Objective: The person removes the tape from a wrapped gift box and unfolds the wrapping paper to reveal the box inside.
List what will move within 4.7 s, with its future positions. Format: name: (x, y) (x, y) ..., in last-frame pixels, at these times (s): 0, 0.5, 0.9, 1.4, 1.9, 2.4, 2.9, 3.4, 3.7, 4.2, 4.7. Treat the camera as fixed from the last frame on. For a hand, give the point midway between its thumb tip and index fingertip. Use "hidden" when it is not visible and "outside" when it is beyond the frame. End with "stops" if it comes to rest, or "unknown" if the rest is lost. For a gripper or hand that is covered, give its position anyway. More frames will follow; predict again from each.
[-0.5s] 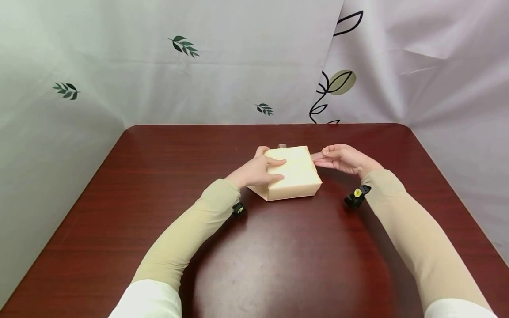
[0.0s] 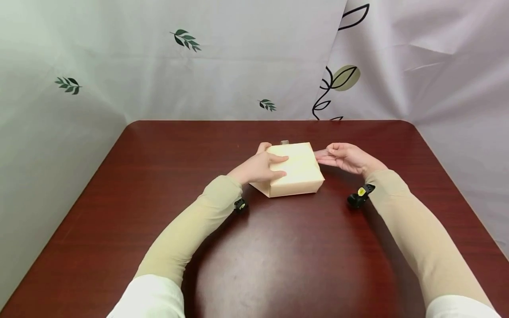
clear tape strip: (321, 153) (321, 154) (321, 154) (319, 152) (318, 154) (325, 161) (332, 160) hidden hidden hidden hidden
left hand: (284, 166) (284, 166) (284, 166) (285, 166) (284, 166) (285, 165) (285, 165) (285, 164) (284, 165) (264, 149) (259, 151)
right hand: (326, 151) (331, 151) (329, 152) (322, 145) (311, 154) (325, 160) (332, 144) (307, 149) stops

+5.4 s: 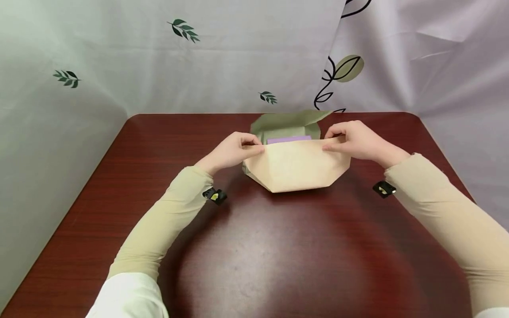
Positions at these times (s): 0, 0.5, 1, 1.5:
cream and pale green wrapping paper: (294, 161) (289, 172) (293, 189) (296, 193)
left hand: (261, 149) (272, 167) (271, 174) (263, 164)
right hand: (324, 148) (335, 204) (341, 243) (330, 250)

